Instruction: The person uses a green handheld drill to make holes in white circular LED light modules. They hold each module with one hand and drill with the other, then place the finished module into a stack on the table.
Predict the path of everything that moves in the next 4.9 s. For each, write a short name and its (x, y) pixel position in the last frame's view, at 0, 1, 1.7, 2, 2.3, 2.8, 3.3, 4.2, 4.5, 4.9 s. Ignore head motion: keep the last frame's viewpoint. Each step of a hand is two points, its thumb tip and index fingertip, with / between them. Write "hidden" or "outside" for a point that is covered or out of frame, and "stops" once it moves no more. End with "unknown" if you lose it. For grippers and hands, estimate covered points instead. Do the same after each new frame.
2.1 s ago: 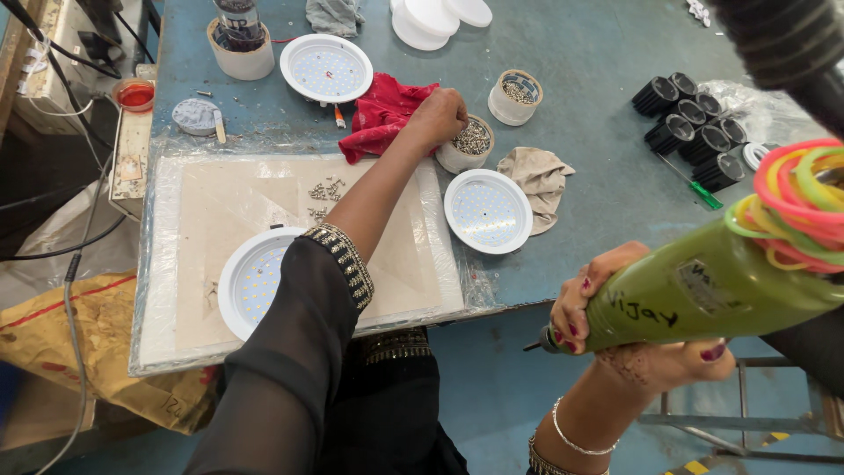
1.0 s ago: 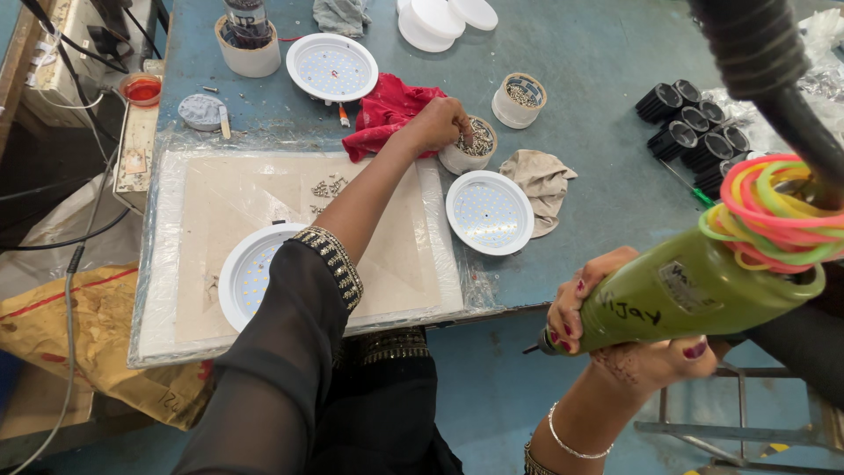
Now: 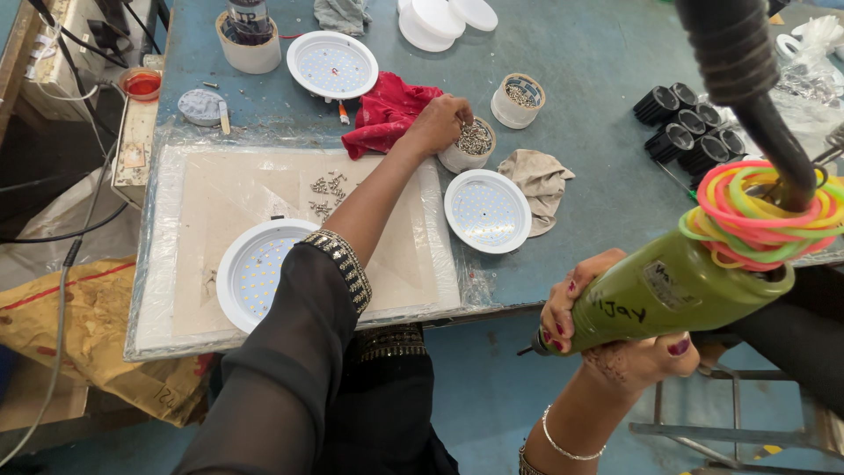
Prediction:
green handheld electric drill: (666, 288) (659, 284) (653, 283) (665, 281) (673, 268) (562, 244) (504, 247) (478, 234) (450, 203) (404, 110)
white circular LED module: (269, 274) (269, 274) (269, 274) (269, 274) (269, 274) (269, 274) (269, 274) (269, 274) (269, 274) (310, 277)
left hand: (455, 122)/(470, 120) (476, 124)/(478, 118) (474, 134)/(481, 130) (478, 96)/(479, 92) (441, 209)/(437, 202) (394, 357)/(392, 345) (377, 353)/(375, 341) (372, 339)/(365, 332) (357, 308)/(345, 290) (295, 245)/(289, 261)
right hand: (685, 336)/(582, 290) (685, 326)/(579, 295) (676, 329)/(573, 292) (696, 333)/(580, 293) (749, 321)/(599, 288) (588, 249)/(528, 225) (595, 287)/(473, 254) (591, 290)/(450, 239) (533, 253)/(428, 192) (447, 127)/(381, 110)

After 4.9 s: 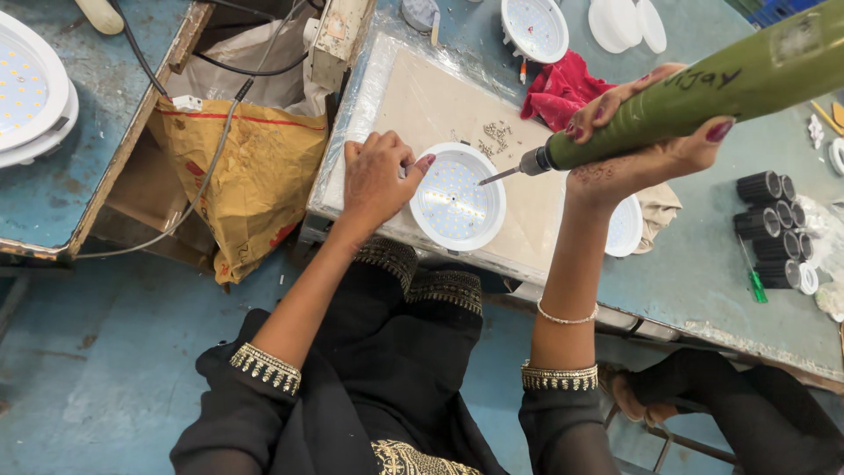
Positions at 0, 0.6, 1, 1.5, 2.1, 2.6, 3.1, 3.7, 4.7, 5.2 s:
green handheld electric drill: (692, 98) (679, 97) (666, 104) (675, 139) (681, 124) (680, 116) (678, 120) (675, 121) (676, 119) (683, 133)
right hand: (738, 131)/(655, 86) (729, 128)/(647, 86) (721, 137)/(635, 89) (691, 177)/(642, 118) (717, 165)/(644, 110) (721, 150)/(637, 106) (718, 160)/(638, 107) (715, 162)/(632, 107) (721, 159)/(630, 114) (714, 181)/(624, 132)

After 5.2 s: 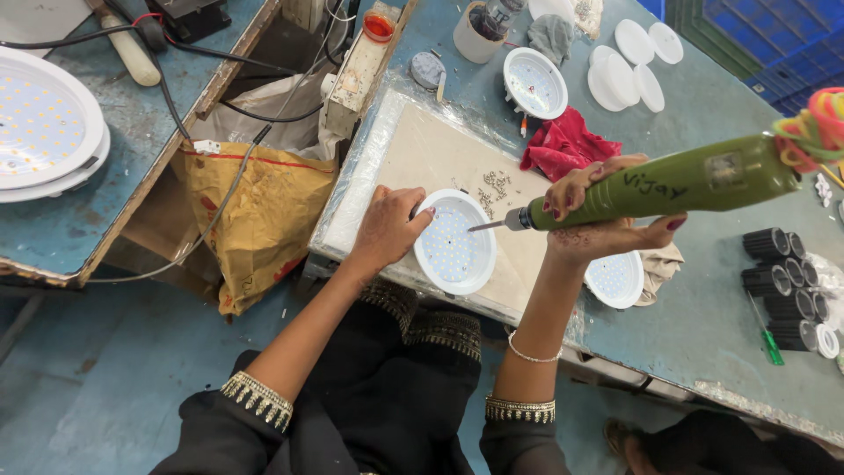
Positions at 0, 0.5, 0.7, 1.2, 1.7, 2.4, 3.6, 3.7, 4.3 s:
green handheld electric drill: (659, 183) (657, 179) (657, 177) (677, 183) (699, 191) (711, 196) (697, 191) (689, 189) (671, 183)
white circular LED module: (454, 241) (452, 243) (451, 244) (442, 248) (434, 261) (434, 252) stops
left hand: (433, 210)/(417, 213) (430, 214)/(415, 218) (430, 215)/(415, 217) (427, 214)/(415, 207) (464, 262)/(458, 251) (479, 175)/(483, 176) (472, 228)/(468, 222) (465, 248)/(457, 238) (470, 256)/(460, 248)
right hand: (690, 228)/(607, 182) (688, 220)/(617, 168) (695, 215)/(619, 163) (713, 221)/(621, 179) (739, 233)/(635, 190) (766, 240)/(654, 195) (797, 258)/(672, 174) (798, 245)/(673, 161) (759, 245)/(642, 161)

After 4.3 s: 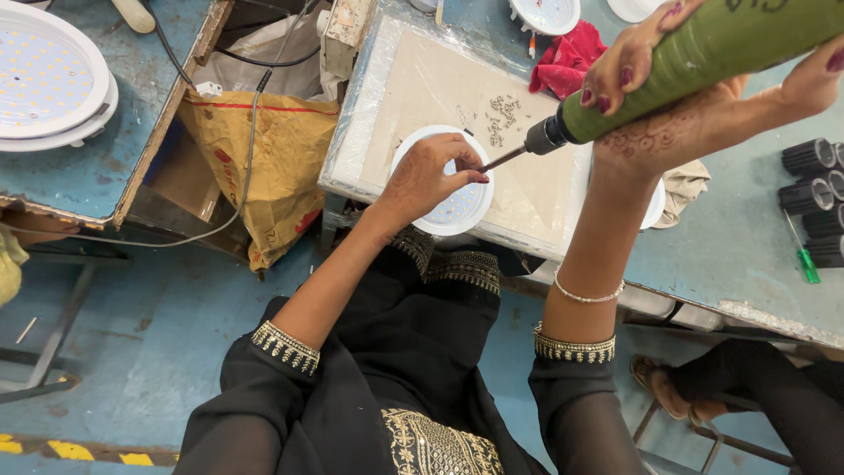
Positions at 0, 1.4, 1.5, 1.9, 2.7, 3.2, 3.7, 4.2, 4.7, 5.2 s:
green handheld electric drill: (699, 55) (671, 97) (668, 100) (668, 114) (668, 26) outside outside outside stops
stack of white LED modules: hidden (60, 200) (60, 200) (60, 200) (60, 200) (80, 226) (83, 219) (67, 222) (240, 229) (605, 107)
left hand: (484, 179)/(474, 172) (423, 137)/(407, 147) (422, 131)/(408, 141) (424, 131)/(408, 143) (268, 294)/(310, 276) outside/(51, 265) (4, 318)/(50, 260) (32, 316)/(57, 255) (236, 322)/(208, 251) (561, 127)/(561, 123)
right hand: (799, 110)/(666, 37) (712, 128)/(621, 72) (703, 133)/(618, 74) (696, 158)/(607, 91) (739, 87)/(652, 47) outside (372, 27)/outside (111, 143)/(99, 127) (376, 186)/(327, 159) (712, 108)/(676, 86)

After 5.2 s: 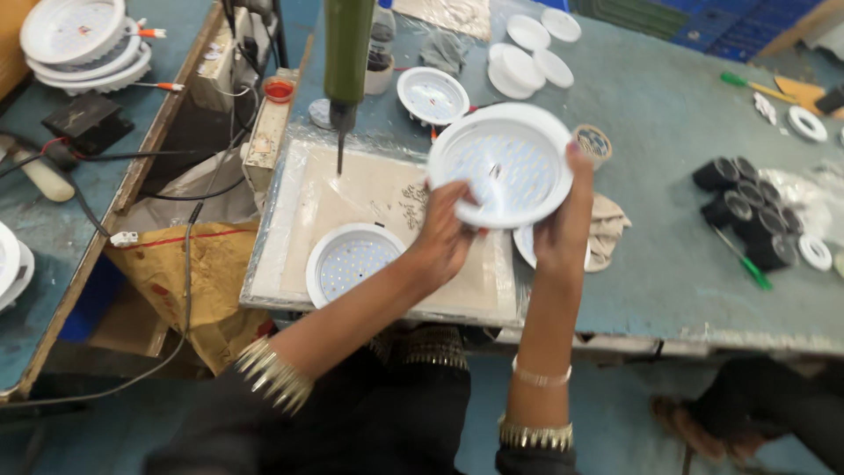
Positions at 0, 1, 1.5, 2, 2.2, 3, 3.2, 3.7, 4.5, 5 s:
green handheld electric drill: (347, 40) (347, 40) (314, 62) (229, 120) (256, 179) (406, 245) (439, 262) (456, 244) (441, 222) (477, 244)
white circular LED module: (356, 268) (356, 268) (356, 268) (378, 270) (371, 264) (368, 263) (366, 263) (370, 264) stops
stack of white LED modules: (501, 166) (480, 72) (467, 83) stops
left hand: (466, 191)/(468, 187) (466, 55)/(442, 90) (495, 135)/(482, 147) (370, 238)/(357, 235) (366, 234)/(354, 233) (360, 233)/(352, 237) (360, 234)/(353, 235) (364, 233)/(354, 235) stops
right hand: (573, 153)/(547, 140) (511, 58)/(513, 57) unknown

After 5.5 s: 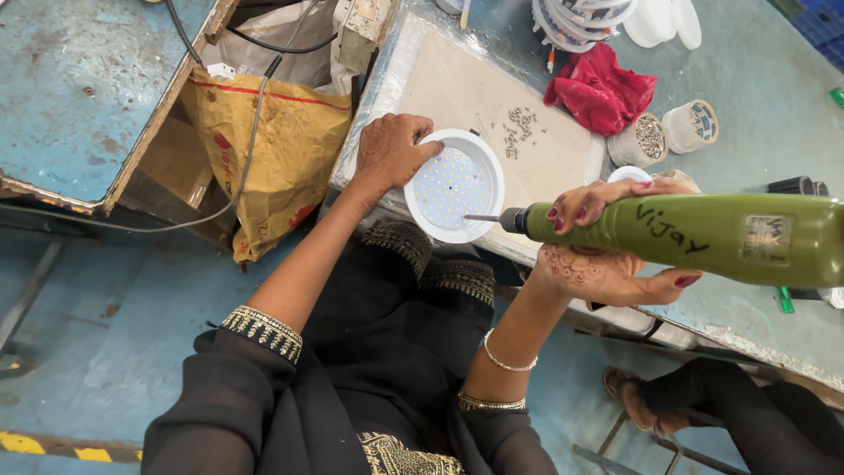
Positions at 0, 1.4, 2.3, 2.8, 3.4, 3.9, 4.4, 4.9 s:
green handheld electric drill: (686, 234) (687, 244) (688, 240) (681, 243) (673, 246) outside (803, 111) (737, 84)
white circular LED module: (454, 186) (453, 191) (454, 192) (454, 195) (455, 195) (458, 172) (463, 188) (464, 199)
left hand: (444, 147)/(427, 146) (439, 149)/(424, 148) (440, 152)/(423, 152) (439, 151)/(422, 153) (439, 149)/(424, 150) (428, 170)/(400, 181) (462, 148)/(444, 139) (466, 154)/(445, 158)
right hand: (711, 283)/(656, 197) (709, 299)/(645, 198) (716, 291)/(639, 206) (705, 303)/(640, 206) (612, 219)/(641, 202) outside/(804, 136) (822, 158)/(721, 113) (754, 114)/(671, 83)

